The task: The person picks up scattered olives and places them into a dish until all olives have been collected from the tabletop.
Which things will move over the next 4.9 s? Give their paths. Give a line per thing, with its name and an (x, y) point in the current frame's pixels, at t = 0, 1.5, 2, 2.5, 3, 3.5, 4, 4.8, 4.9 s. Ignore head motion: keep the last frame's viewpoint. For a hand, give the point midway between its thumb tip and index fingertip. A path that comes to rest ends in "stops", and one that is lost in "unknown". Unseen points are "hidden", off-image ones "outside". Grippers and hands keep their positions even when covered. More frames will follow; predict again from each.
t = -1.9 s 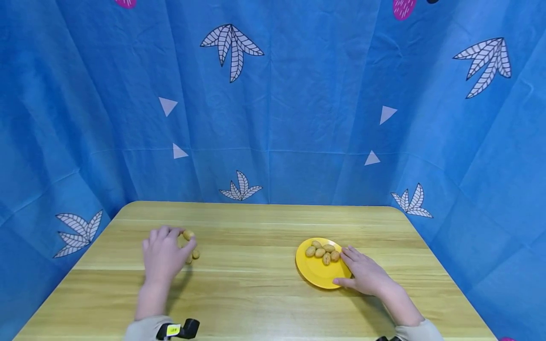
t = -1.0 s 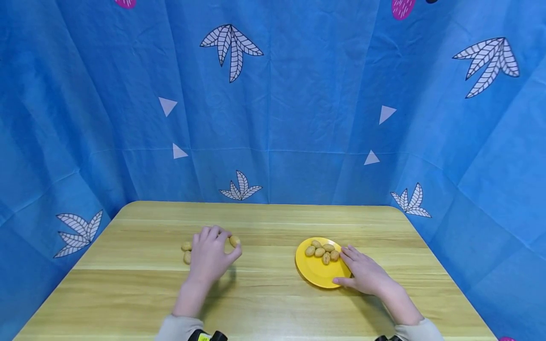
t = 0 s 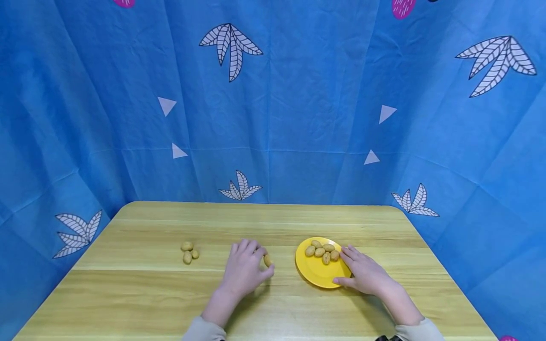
yellow-green olive: (268, 260) (304, 258) (307, 262) (309, 261) (312, 259) (314, 256) (317, 259) stops
left hand: (272, 260) (306, 258) (310, 261) (312, 262) (315, 258) (318, 254) (319, 256) (312, 254) (310, 253)

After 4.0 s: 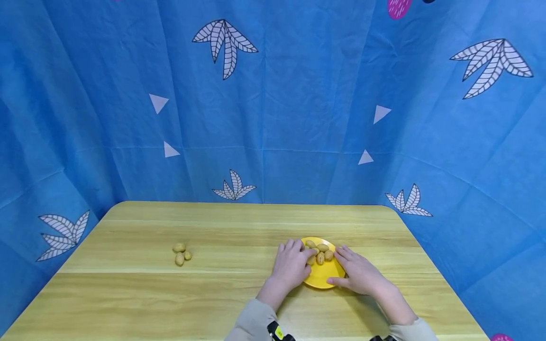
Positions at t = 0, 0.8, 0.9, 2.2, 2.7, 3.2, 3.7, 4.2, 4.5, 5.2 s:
left hand: (314, 256) (306, 255) (305, 254) (261, 248) (237, 243) (216, 244) (194, 247) (187, 252) stops

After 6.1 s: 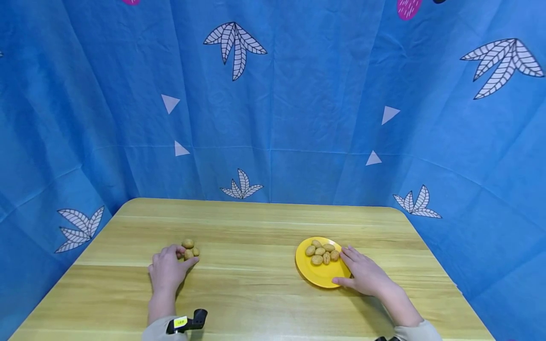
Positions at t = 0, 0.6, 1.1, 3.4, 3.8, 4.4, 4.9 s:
yellow-green olive: (189, 254) (191, 250) (200, 245) (271, 252) (282, 258) (298, 263) (306, 263)
left hand: (194, 255) (197, 251) (206, 245) (276, 253) (287, 258) (303, 263) (310, 264)

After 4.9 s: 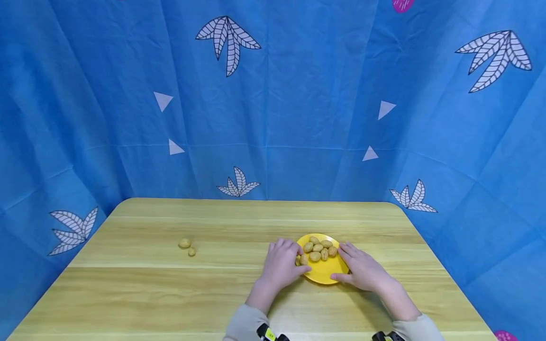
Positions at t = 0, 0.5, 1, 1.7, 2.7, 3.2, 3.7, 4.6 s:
left hand: (308, 261) (311, 263) (310, 260) (309, 258) (301, 248) (288, 239) (271, 232) (241, 226)

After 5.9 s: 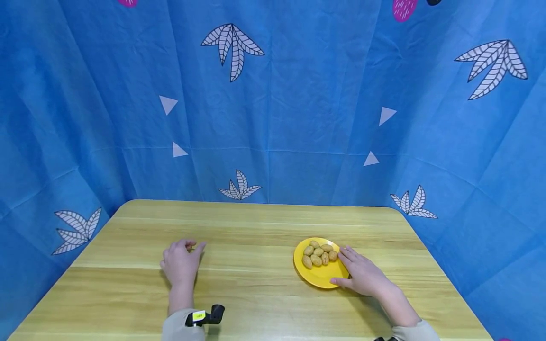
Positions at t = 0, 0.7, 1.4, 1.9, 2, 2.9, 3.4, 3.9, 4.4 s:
small yellow-green olive: hidden hidden (193, 251) (206, 246) (208, 245) (238, 239) (255, 239) (270, 243) (286, 248)
left hand: (203, 243) (198, 251) (202, 249) (216, 242) (217, 241) (245, 237) (261, 239) (276, 242) (291, 248)

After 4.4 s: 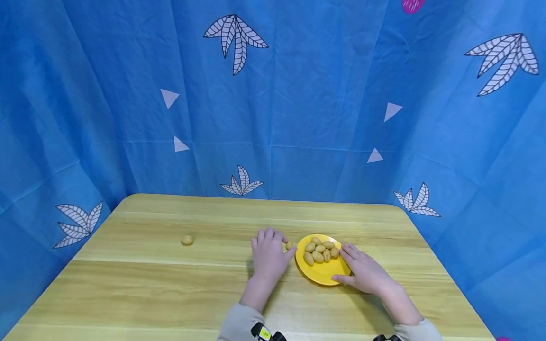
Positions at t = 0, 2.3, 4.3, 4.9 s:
small yellow-green olive: (288, 245) (315, 265) stops
left hand: (293, 245) (322, 262) (283, 231) (260, 224)

